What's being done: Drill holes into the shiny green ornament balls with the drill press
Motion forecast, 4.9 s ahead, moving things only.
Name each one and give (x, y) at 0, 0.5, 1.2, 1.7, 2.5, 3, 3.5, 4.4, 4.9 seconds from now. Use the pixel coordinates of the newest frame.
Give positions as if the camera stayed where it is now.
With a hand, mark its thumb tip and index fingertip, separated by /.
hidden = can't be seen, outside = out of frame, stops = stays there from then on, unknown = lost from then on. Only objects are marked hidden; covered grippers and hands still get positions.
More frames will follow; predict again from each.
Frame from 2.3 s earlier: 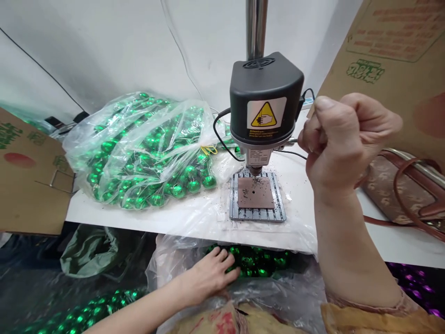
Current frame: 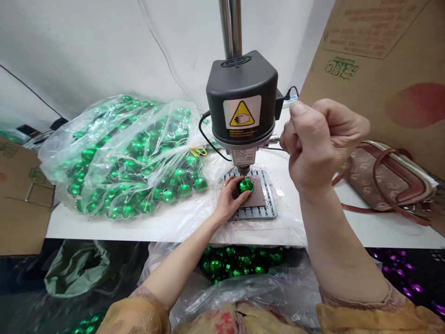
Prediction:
drill press feed lever: (280, 140) (279, 139) (277, 144) (278, 148) (275, 138) (273, 138) (270, 135) (278, 137) (278, 137)
shiny green ornament ball: (246, 186) (246, 186) (246, 187) (246, 186) (232, 261) hidden hidden hidden hidden
shiny green ornament ball: hidden hidden hidden hidden hidden hidden hidden (237, 182) (245, 188)
left hand: (248, 190)/(243, 177) (249, 192)/(245, 177) (249, 192)/(245, 178) (250, 192)/(245, 178) (241, 270)/(240, 250) (213, 166)/(219, 161) unknown
right hand: (296, 107)/(289, 140) (296, 103)/(310, 145) (292, 146)/(309, 170) (285, 161)/(306, 183) (292, 94)/(305, 132) (292, 101)/(304, 137) (286, 107)/(309, 139) (293, 94)/(305, 140) (297, 94)/(303, 137)

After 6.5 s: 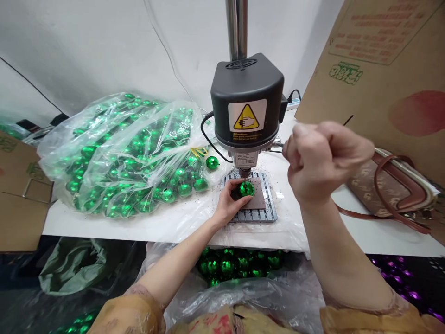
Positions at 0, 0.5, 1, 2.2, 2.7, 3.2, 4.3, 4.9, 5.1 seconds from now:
shiny green ornament ball: (247, 189) (212, 284) (200, 280) (200, 280) (200, 280) (200, 280) (200, 280) hidden hidden
shiny green ornament ball: (212, 163) (212, 163) (213, 156) (245, 189) (246, 190) (246, 189) (245, 189) hidden hidden
left hand: (253, 196)/(244, 182) (232, 269)/(232, 255) (224, 157)/(222, 156) (250, 196)/(243, 179) (252, 195)/(244, 181) (252, 195)/(244, 181) (252, 194)/(243, 181) (222, 301)/(226, 272) (190, 241)/(181, 223)
right hand: (296, 131)/(307, 167) (297, 110)/(313, 150) (301, 112)/(311, 152) (304, 110)/(314, 151) (302, 115)/(311, 152) (298, 149)/(314, 175) (296, 116)/(311, 155) (297, 102)/(306, 137) (295, 104)/(306, 138)

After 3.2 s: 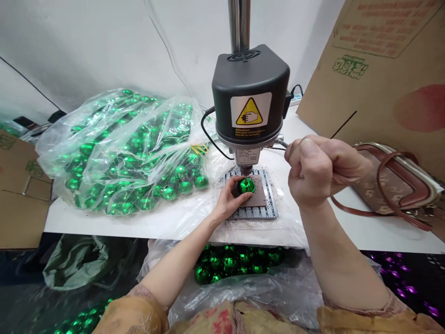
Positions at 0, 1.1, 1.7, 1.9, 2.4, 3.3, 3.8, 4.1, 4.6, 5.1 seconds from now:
large clear bag of green balls with yellow tie: (125, 154) (125, 154) (125, 154) (125, 154) (126, 152) (112, 162) (118, 157) stops
left hand: (253, 192)/(244, 178) (253, 191)/(244, 178) (223, 296)/(227, 268) (191, 238)/(181, 220) (156, 168)/(157, 169) (195, 185)/(202, 173) (201, 188)/(207, 185) (214, 175)/(214, 166) (207, 179)/(216, 169) (228, 176)/(227, 171)
right hand: (302, 145)/(318, 172) (301, 110)/(315, 150) (302, 95)/(311, 132) (300, 96)/(310, 133) (296, 101)/(311, 137) (295, 101)/(309, 137) (297, 97)/(309, 136) (299, 97)/(311, 136) (302, 96)/(312, 136) (305, 94)/(315, 136)

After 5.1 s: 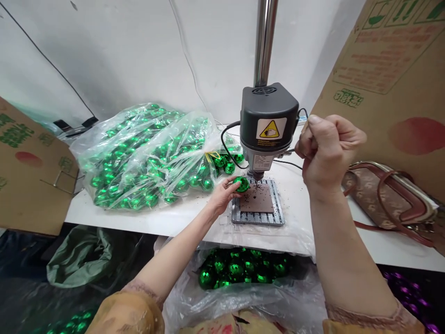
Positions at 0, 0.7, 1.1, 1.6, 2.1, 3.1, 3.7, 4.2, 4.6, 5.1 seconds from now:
shiny green ornament ball: (243, 185) (256, 187) (253, 185) (258, 188) (259, 190) (258, 188) (259, 189) (245, 246) (223, 243) (223, 243)
left hand: (241, 181)/(238, 177) (257, 196)/(252, 181) (256, 193)/(249, 181) (260, 197)/(255, 181) (261, 201)/(255, 184) (261, 201)/(255, 185) (260, 201)/(254, 185) (246, 268)/(246, 245) (232, 169)/(232, 167) (234, 168)/(234, 165)
right hand: (309, 119)/(317, 148) (317, 111)/(321, 147) (316, 112)/(319, 147) (302, 93)/(313, 119) (306, 105)/(314, 135) (305, 158)/(316, 181) (299, 168)/(314, 190) (307, 119)/(319, 148) (309, 120)/(317, 150) (309, 123)/(317, 153)

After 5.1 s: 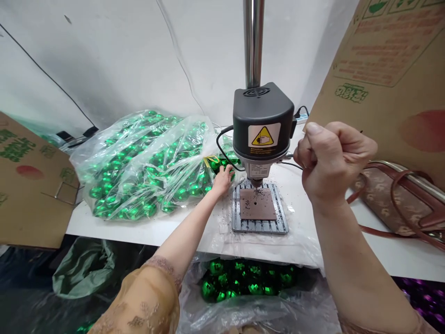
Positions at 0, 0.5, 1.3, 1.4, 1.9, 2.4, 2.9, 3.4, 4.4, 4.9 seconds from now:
shiny green ornament ball: (225, 167) (234, 185) (253, 194) (254, 194) (258, 198) (258, 199) (257, 198) (257, 198) hidden hidden
left hand: (234, 172)/(234, 169) (227, 179)/(225, 175) (252, 197)/(249, 187) (254, 198)/(249, 187) (261, 207)/(255, 190) (261, 207)/(255, 190) (261, 207)/(255, 191) (262, 206)/(255, 190) (225, 174)/(230, 172) (231, 175)/(229, 172)
right hand: (309, 128)/(320, 161) (310, 127)/(319, 162) (314, 126)/(321, 159) (317, 125)/(322, 159) (310, 132)/(323, 165) (309, 161)/(324, 186) (302, 175)/(319, 197) (307, 153)/(318, 184) (309, 126)/(320, 158) (309, 127)/(321, 160)

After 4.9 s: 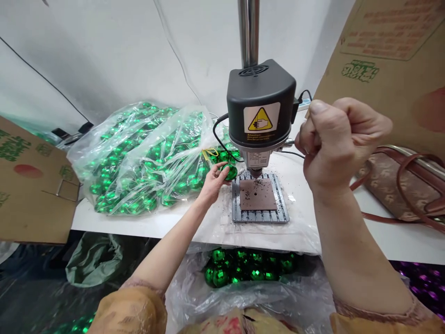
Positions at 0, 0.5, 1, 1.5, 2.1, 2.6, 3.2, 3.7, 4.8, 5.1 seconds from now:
shiny green ornament ball: (229, 172) (249, 185) (257, 190) (257, 189) (257, 189) (257, 189) (238, 267) hidden hidden hidden
shiny green ornament ball: hidden hidden hidden hidden hidden hidden hidden (223, 152) (251, 186) (256, 188)
left hand: (229, 166)/(227, 163) (253, 186)/(245, 178) (263, 195)/(256, 180) (263, 196)/(255, 180) (263, 196)/(255, 180) (263, 196)/(255, 180) (243, 274)/(249, 258) (230, 156)/(231, 153) (256, 191)/(248, 178) (263, 196)/(253, 180)
right hand: (312, 107)/(324, 144) (324, 98)/(326, 142) (321, 100)/(325, 142) (316, 137)/(330, 170) (304, 159)/(320, 184) (307, 153)/(320, 182) (312, 103)/(327, 143) (312, 108)/(323, 145) (313, 104)/(327, 146) (318, 102)/(325, 145)

